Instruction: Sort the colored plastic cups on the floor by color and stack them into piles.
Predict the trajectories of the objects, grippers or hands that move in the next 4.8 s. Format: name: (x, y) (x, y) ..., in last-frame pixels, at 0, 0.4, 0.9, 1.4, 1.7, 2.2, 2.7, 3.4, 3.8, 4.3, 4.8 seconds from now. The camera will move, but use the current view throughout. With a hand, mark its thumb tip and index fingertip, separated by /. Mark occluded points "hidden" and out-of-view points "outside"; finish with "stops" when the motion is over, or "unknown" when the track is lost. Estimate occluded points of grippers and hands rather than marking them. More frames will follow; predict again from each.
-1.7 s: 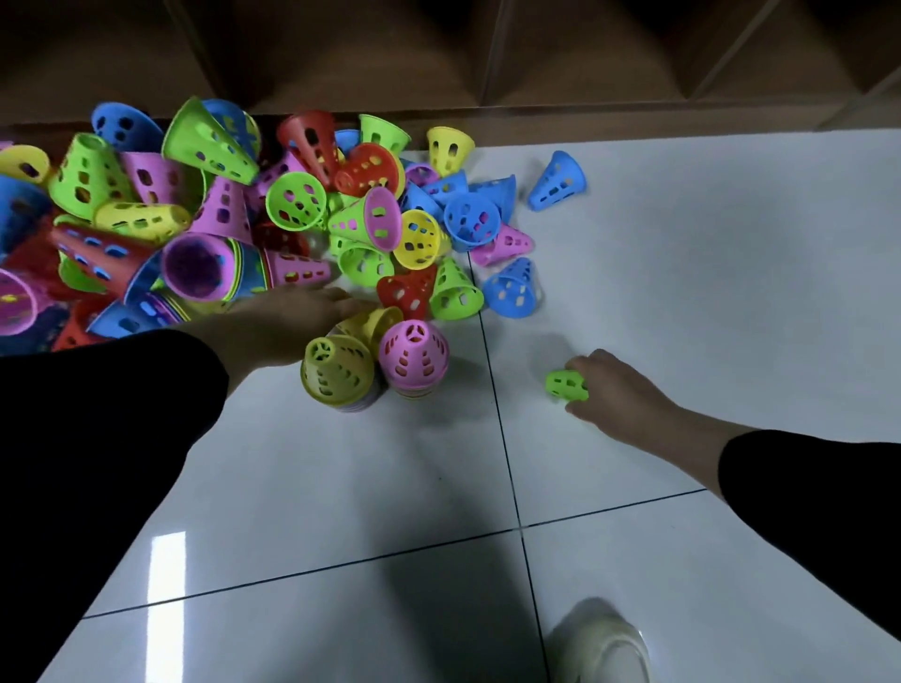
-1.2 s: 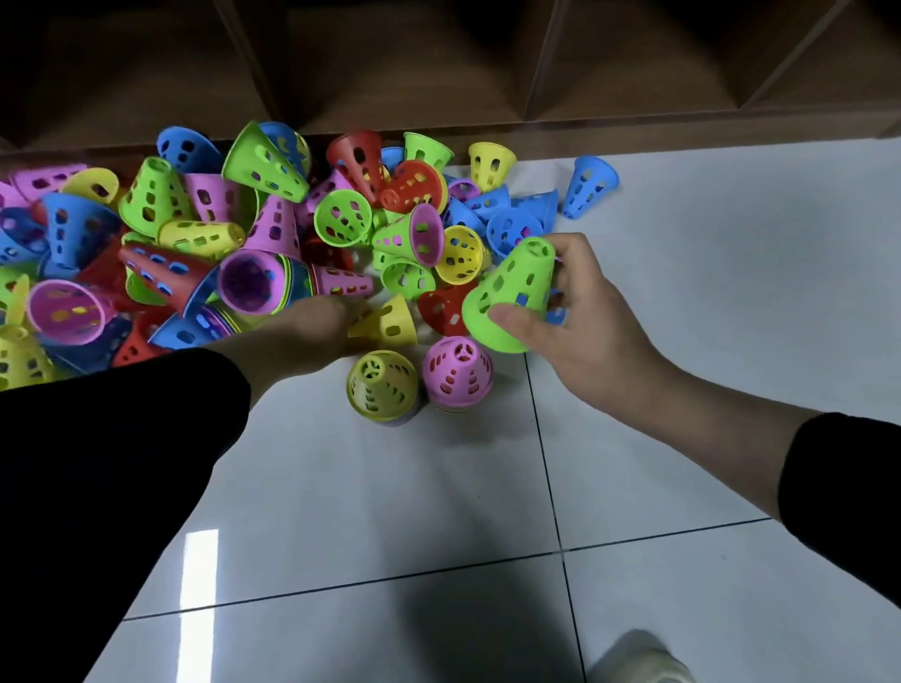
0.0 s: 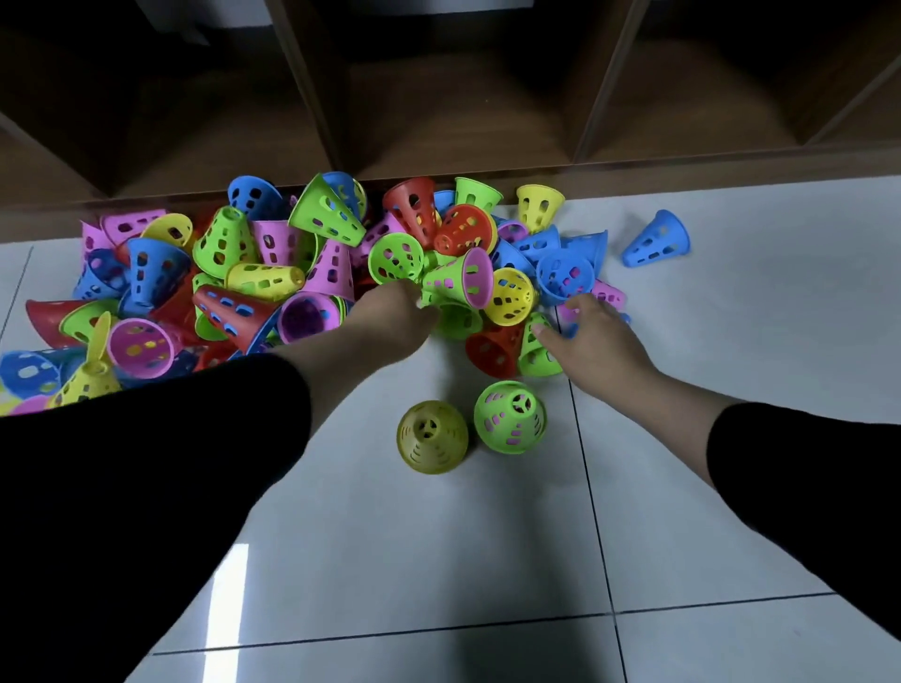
green perforated cup: (538, 349) (533, 348) (577, 305) (542, 352) (512, 418) (510, 417) (510, 417) (510, 417) (510, 417) hidden hidden
green perforated cup: (458, 320) (475, 324) (450, 373) (433, 389) (413, 343) (432, 437) (432, 437) (432, 437) (432, 437) hidden hidden
green cup with pink cup nested inside: (460, 279) (460, 279) (460, 279) (460, 279) (460, 279) (460, 279) (467, 390) (427, 317) (342, 391) (438, 459) (426, 461)
yellow perforated cup: (508, 296) (508, 296) (508, 296) (508, 296) (508, 296) (508, 296) (529, 330) (544, 287) (566, 387) (496, 440) (491, 447)
left hand: (433, 308)/(419, 321) (480, 296)/(458, 324) (465, 328)/(442, 325) (463, 382)/(431, 327) (447, 364)/(423, 280) (415, 374)/(428, 334) (448, 393)/(491, 359) (431, 343)/(413, 321) (387, 388)/(355, 347) (443, 437)/(468, 352) (451, 463)/(447, 393)
right hand: (533, 327)/(565, 309) (518, 350)/(548, 337) (565, 321)/(569, 306) (533, 394)/(545, 312) (502, 447)/(509, 384) (562, 343)/(556, 306) (564, 350)/(541, 333) (535, 320)/(568, 311) (551, 416)/(557, 346) (516, 441)/(476, 357) (508, 430)/(494, 363)

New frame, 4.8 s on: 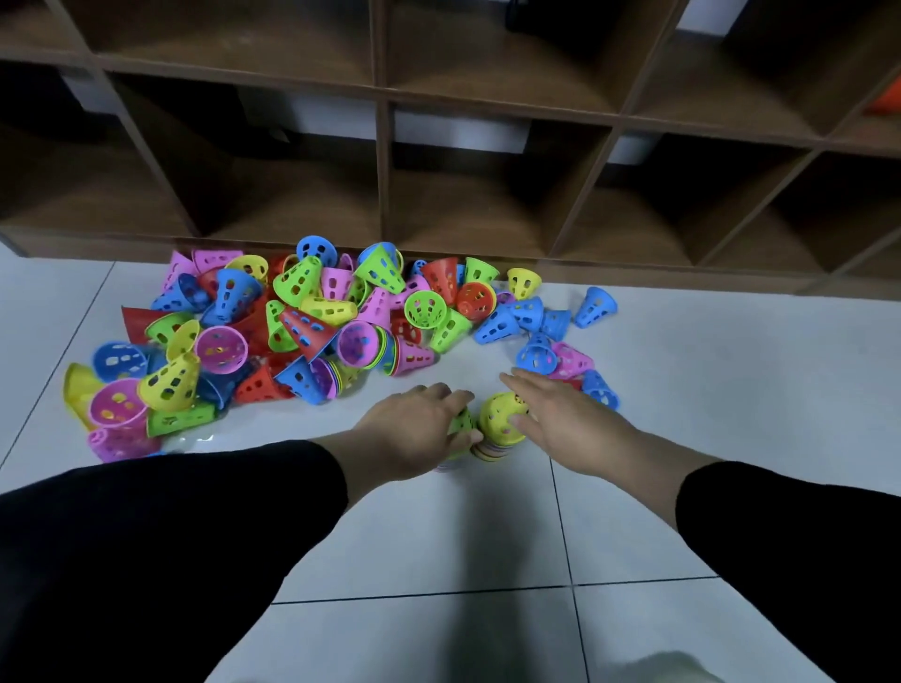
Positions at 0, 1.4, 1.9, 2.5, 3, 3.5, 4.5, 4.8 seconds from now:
red perforated cup: hidden (569, 394) (557, 324) (466, 381) (469, 423) (473, 426) (473, 426) hidden
blue perforated cup: (598, 390) (578, 400) (574, 346) (514, 401) (507, 416) (507, 416) (507, 416) hidden
pink perforated cup: (570, 362) (570, 362) (570, 362) (570, 362) (570, 362) (570, 362) (576, 336) (534, 394)
blue perforated cup: (536, 359) (536, 359) (536, 359) (536, 359) (536, 359) (536, 359) (510, 309) (463, 388)
left hand: (474, 431)/(468, 391) (564, 370)/(565, 385) (576, 307)/(543, 319) (485, 390)/(460, 362) (490, 399)/(460, 376) (545, 327)/(525, 327) (530, 313)/(511, 278) (477, 407)/(478, 347)
right hand: (512, 411)/(503, 372) (578, 376)/(578, 390) (570, 340)/(566, 330) (514, 414)/(516, 377) (572, 410)/(563, 381) (595, 372)/(599, 344) (570, 355)/(571, 322) (542, 408)/(540, 376)

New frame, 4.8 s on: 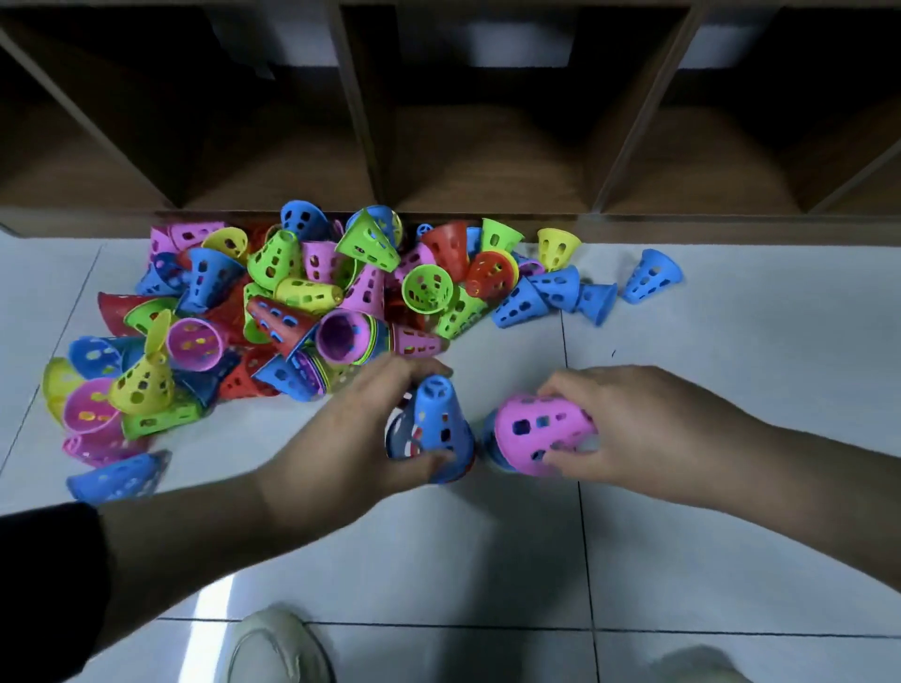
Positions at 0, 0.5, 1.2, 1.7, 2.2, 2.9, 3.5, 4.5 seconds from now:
pink perforated cup: (539, 432) (503, 415) (521, 428) (521, 428) (521, 428) (521, 428) hidden hidden
nested cups, blue over green: (379, 339) (379, 339) (379, 339) (380, 338) (381, 336) (342, 233) (368, 455) (444, 424)
nested cups, pink over red and green: (417, 342) (417, 342) (417, 342) (407, 344) (406, 340) (497, 280) (511, 429) (522, 427)
left hand: (452, 458)/(453, 378) (453, 437)/(458, 401) (337, 364)/(330, 326) (358, 351)/(351, 346) (361, 348)/(359, 352) (288, 231)/(310, 258) (405, 460)/(365, 429) (375, 358)/(400, 320)
right hand: (545, 460)/(550, 406) (495, 428)/(516, 395) (464, 349)/(461, 324) (398, 372)/(404, 332) (390, 363)/(407, 322) (463, 315)/(485, 248) (512, 461)/(524, 402) (510, 335)/(512, 297)

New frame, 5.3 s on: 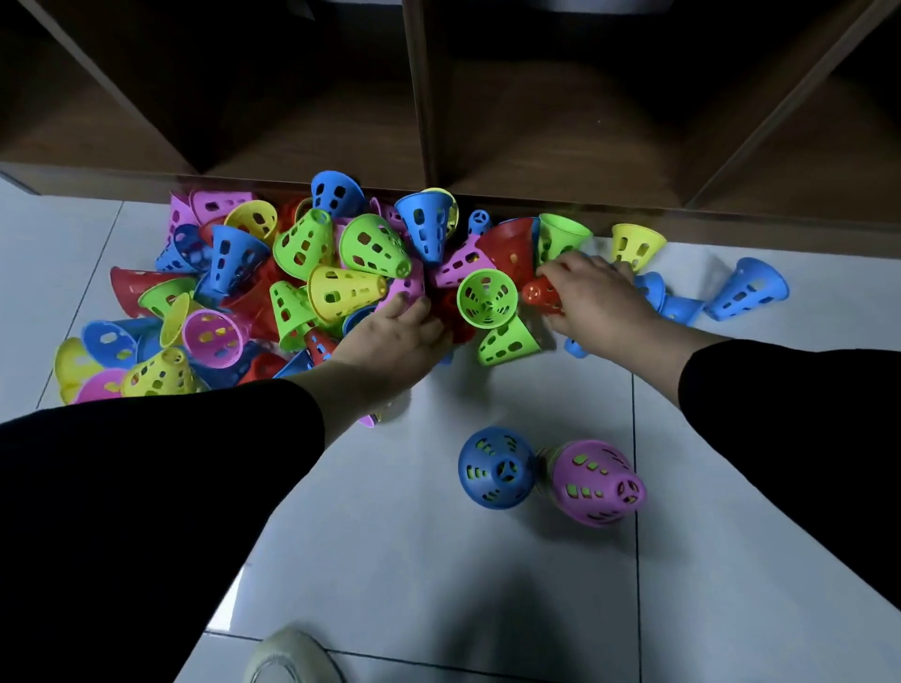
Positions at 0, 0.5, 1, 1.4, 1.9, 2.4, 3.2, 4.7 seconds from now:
blue cup with pink cup nested inside: (442, 352) (446, 325) (508, 472) (523, 466) (512, 476) (502, 479) (502, 479) hidden
red cup with yellow cup nested inside: (545, 293) (608, 325) (640, 522) (598, 490) (597, 487) (597, 487) (597, 487) hidden
pink perforated cup: (404, 289) (445, 336) (532, 434) (553, 436) (546, 422) (564, 365) (547, 338) (603, 494)
nested cups, yellow over pink: (380, 410) (380, 410) (380, 410) (380, 410) (380, 410) (385, 405) (391, 399) (510, 462)
left hand: (422, 341)/(452, 320) (463, 352)/(444, 298) (531, 542)/(517, 443) (548, 527)/(542, 426) (523, 526)/(524, 444) (519, 359)/(486, 316) (399, 386)/(361, 369) (544, 527)/(531, 443)
right hand: (550, 321)/(545, 278) (595, 368)/(606, 278) (648, 607)/(643, 481) (601, 543)/(605, 468) (583, 415)/(563, 418) (609, 349)/(577, 335) (525, 345)/(529, 319) (597, 552)/(603, 471)

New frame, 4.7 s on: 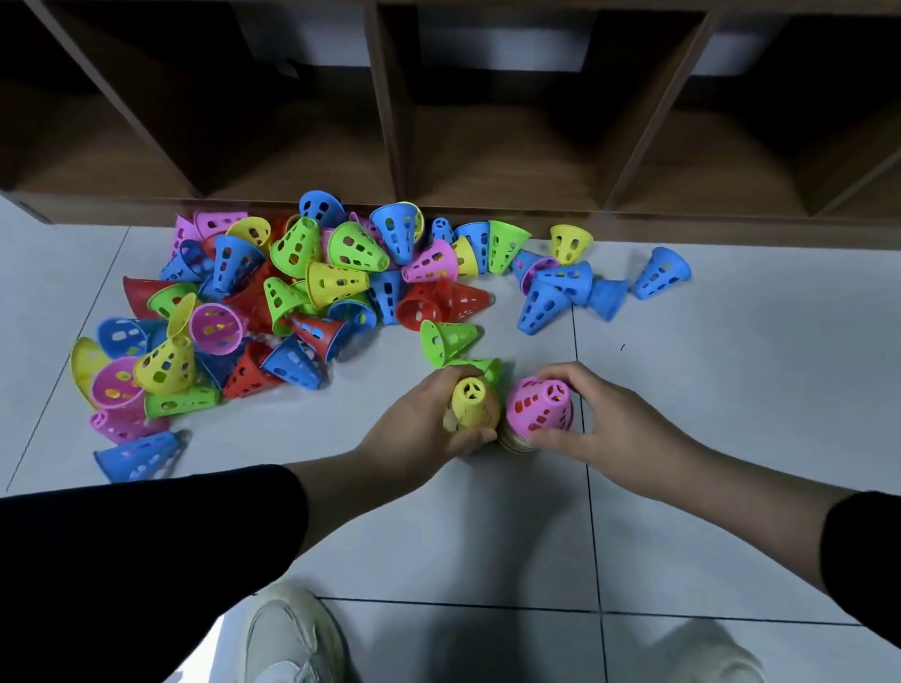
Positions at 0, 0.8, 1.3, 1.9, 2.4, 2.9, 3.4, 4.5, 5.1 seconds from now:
green perforated cup: (448, 341) (457, 340) (439, 294) (465, 404) (479, 396) (475, 389) stops
green perforated cup: (480, 370) (474, 362) (501, 313) (547, 409) (539, 402) (542, 395) stops
red perforated cup: (463, 300) (463, 300) (463, 300) (463, 300) (463, 300) (463, 300) (475, 304) (489, 342) (489, 342)
blue perforated cup: (542, 307) (542, 307) (542, 307) (542, 307) (542, 307) (542, 307) (530, 313) (528, 339) (528, 339)
red perforated cup: (421, 306) (421, 306) (421, 306) (421, 306) (421, 306) (421, 306) hidden (433, 309) (473, 309)
blue perforated cup: (567, 282) (567, 282) (567, 282) (567, 282) (567, 282) (567, 282) (567, 282) (544, 292) (573, 280)
left hand: (495, 434)/(483, 373) (442, 349)/(447, 321) (456, 313)/(434, 286) (488, 429)/(468, 376) (505, 428)/(485, 371) (415, 366)/(407, 336) (458, 311)/(472, 282) (440, 315)/(424, 296) (478, 319)/(474, 269)
right hand: (531, 434)/(534, 382) (461, 383)/(476, 358) (493, 330)/(498, 302) (542, 437)/(540, 379) (535, 432)/(536, 372) (577, 351)/(565, 306) (559, 316)/(517, 293) (565, 306)/(543, 268) (555, 293)/(572, 227)

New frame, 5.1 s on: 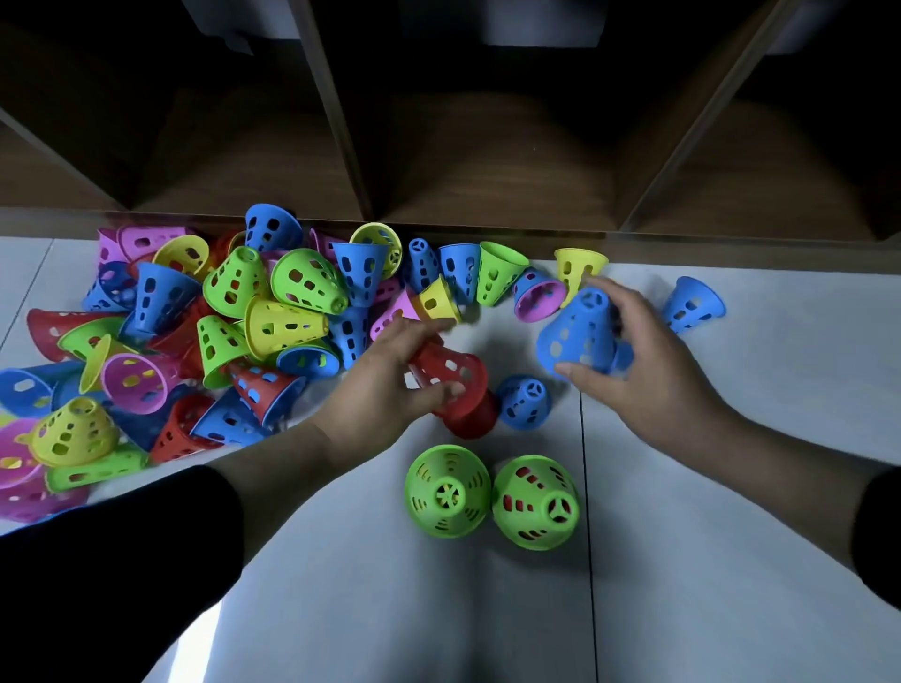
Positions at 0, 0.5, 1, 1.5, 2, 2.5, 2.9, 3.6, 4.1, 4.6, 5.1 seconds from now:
red perforated cup: (449, 376) (474, 410) (471, 411) (471, 411) hidden hidden hidden hidden hidden hidden hidden
blue perforated cup: (580, 335) (531, 406) (529, 406) hidden hidden hidden hidden hidden hidden hidden hidden
pink perforated cup: (394, 314) (394, 314) (416, 325) (422, 376) (475, 417) (475, 417) (475, 417) hidden hidden hidden hidden
blue perforated cup: (621, 355) (621, 355) (592, 322) (543, 398) (533, 413) (533, 413) (533, 413) hidden hidden hidden hidden
yellow perforated cup: (438, 300) (438, 300) (438, 300) (438, 300) (438, 300) (543, 351) (477, 324) (474, 412) (474, 412) (474, 412) hidden
blue perforated cup: (691, 304) (691, 304) (691, 304) (691, 304) (691, 304) (674, 316) (651, 324) (532, 412) (532, 412) (532, 412) hidden
green perforated cup: (498, 272) (498, 272) (498, 272) (498, 272) (498, 272) (498, 272) (498, 272) (498, 272) (507, 284) (438, 333) (483, 415)
blue cup with pink cup nested inside: (536, 294) (536, 294) (536, 294) (536, 294) (536, 294) (536, 294) (536, 294) (536, 294) (537, 297) (567, 328) (543, 411)
left hand: (456, 388)/(452, 322) (474, 430)/(474, 381) (422, 336)/(412, 303) (437, 408)/(434, 351) (515, 379)/(518, 336) (505, 345)/(545, 319) (498, 344)/(485, 288) (479, 337)/(474, 294) (488, 288)/(490, 257) (469, 361)/(446, 303) (488, 426)/(500, 390)
right hand: (556, 364)/(581, 278) (531, 408)/(538, 357) (581, 343)/(599, 303) (523, 423)/(545, 364) (582, 359)/(590, 327) (710, 346)/(676, 301) (629, 341)/(646, 308) (551, 334)/(554, 299) (515, 316)/(543, 289) (538, 366)/(562, 286) (528, 440)/(535, 380)

